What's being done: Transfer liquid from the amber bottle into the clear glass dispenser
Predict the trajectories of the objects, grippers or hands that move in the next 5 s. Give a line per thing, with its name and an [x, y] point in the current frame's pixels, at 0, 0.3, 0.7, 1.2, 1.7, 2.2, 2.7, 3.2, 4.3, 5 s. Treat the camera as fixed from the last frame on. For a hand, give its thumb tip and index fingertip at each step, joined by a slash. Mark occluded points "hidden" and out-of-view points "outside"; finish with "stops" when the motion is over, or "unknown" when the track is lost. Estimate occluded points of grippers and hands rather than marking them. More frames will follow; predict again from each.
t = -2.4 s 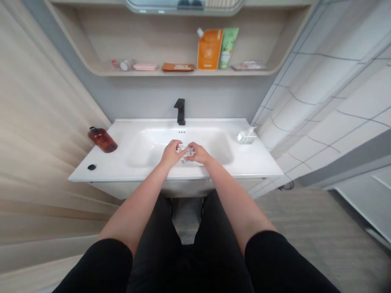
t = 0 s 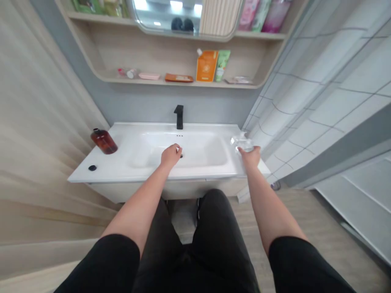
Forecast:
amber bottle: [104, 142] [104, 142] [104, 142] [104, 142] [107, 140] [188, 150] [189, 152] [187, 155] stops
small black bottle cap: [92, 168] [92, 168] [92, 168] [92, 168] [92, 168] [92, 168] hidden hidden [180, 152] [182, 154]
left hand: [180, 149]/[180, 149] [183, 151]/[182, 153] [184, 152]/[182, 154] [145, 133]/[141, 127] [117, 137]/[90, 127] [193, 157]/[186, 141] [121, 161]/[115, 151] unknown
right hand: [238, 148]/[252, 146] [237, 148]/[250, 146] [238, 144]/[245, 142] [186, 160]/[188, 159] [187, 161]/[188, 161] [184, 162]/[190, 148] [186, 163]/[190, 153] [187, 166]/[189, 153] stops

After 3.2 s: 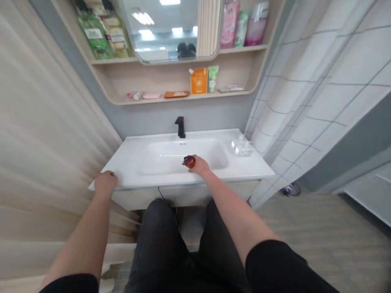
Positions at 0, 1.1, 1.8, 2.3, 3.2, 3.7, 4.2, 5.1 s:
amber bottle: [189, 162] [190, 163] [190, 162] [189, 163] [228, 158] [255, 155] stops
small black bottle cap: hidden [182, 159] [184, 161] [183, 160] [228, 151] [260, 145] stops

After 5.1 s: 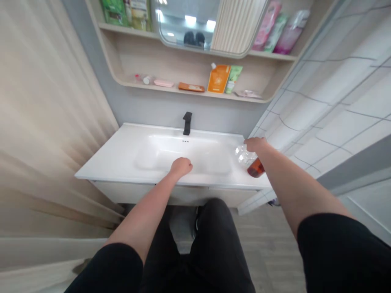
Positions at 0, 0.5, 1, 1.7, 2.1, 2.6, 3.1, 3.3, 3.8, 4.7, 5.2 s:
clear glass dispenser bottle: [241, 151] [229, 145] [193, 165] [191, 169] [190, 171] [189, 169] stops
white pump head with tube: [246, 146] [233, 140] [218, 149] [193, 165] [192, 165] [190, 163] [190, 162] [190, 162] [189, 162] [187, 153] [158, 145]
left hand: [189, 165]/[189, 167] [190, 165]/[190, 168] [197, 173]/[193, 158] [193, 176]/[191, 165] [191, 167]/[192, 162] [193, 167]/[189, 163] [193, 169]/[188, 162] [193, 169]/[188, 161] [193, 168]/[189, 160] [190, 156]/[187, 154] [160, 145]/[154, 144]
right hand: [249, 148]/[244, 145] [235, 140]/[234, 140] [198, 161]/[196, 162] [190, 179]/[192, 166] [188, 181]/[190, 166] [187, 179]/[190, 165] stops

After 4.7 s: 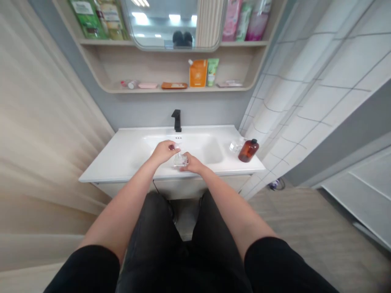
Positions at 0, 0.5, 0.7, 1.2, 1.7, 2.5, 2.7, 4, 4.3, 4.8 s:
amber bottle: [248, 151] [248, 151] [248, 151] [248, 151] [248, 151] [248, 151] [248, 151] [250, 149] [213, 149] [185, 156]
small black bottle cap: [254, 142] [254, 142] [254, 142] [254, 142] [254, 142] [254, 142] [254, 142] [255, 142] [215, 145] [178, 154]
clear glass dispenser bottle: [181, 162] [181, 162] [181, 162] [182, 161] [180, 162] [121, 163] [102, 164] stops
white pump head with tube: [177, 147] [149, 143] [122, 152] stops
left hand: [180, 150]/[177, 148] [150, 142]/[145, 142] [124, 152]/[116, 154] [123, 154]/[120, 154] [172, 170]/[170, 156] unknown
right hand: [180, 171]/[182, 158] [179, 171]/[182, 159] [179, 171]/[182, 159] [180, 171]/[182, 158] [179, 172]/[181, 159] [180, 168]/[179, 156] [181, 165]/[180, 157] [240, 152]/[256, 150] [207, 154]/[217, 143] [192, 161]/[187, 151]

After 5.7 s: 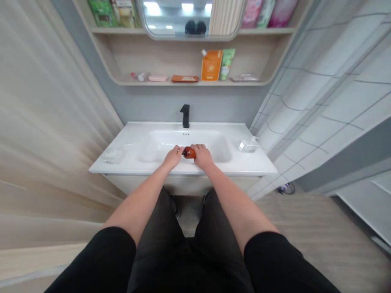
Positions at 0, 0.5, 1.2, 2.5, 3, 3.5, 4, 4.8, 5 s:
amber bottle: [190, 153] [190, 153] [251, 151] [250, 149] [234, 147] [197, 149] [196, 152] stops
small black bottle cap: [183, 152] [182, 152] [178, 150] [129, 153] stops
clear glass dispenser bottle: [113, 155] [113, 155] hidden [111, 154] [111, 155] [139, 137] [178, 143] [180, 146] [182, 147]
left hand: [183, 150]/[182, 152] [182, 148]/[180, 156] [183, 151]/[178, 150] [117, 151]/[111, 144] [121, 158]/[105, 154] [147, 142]/[134, 133] [182, 148]/[175, 140] [183, 152]/[178, 142] [183, 153]/[180, 142]
right hand: [197, 156]/[190, 147] [197, 156]/[191, 147] [240, 156]/[252, 152] [239, 156]/[252, 154] [223, 157]/[235, 147] [197, 160]/[200, 149] [198, 163]/[198, 152] stops

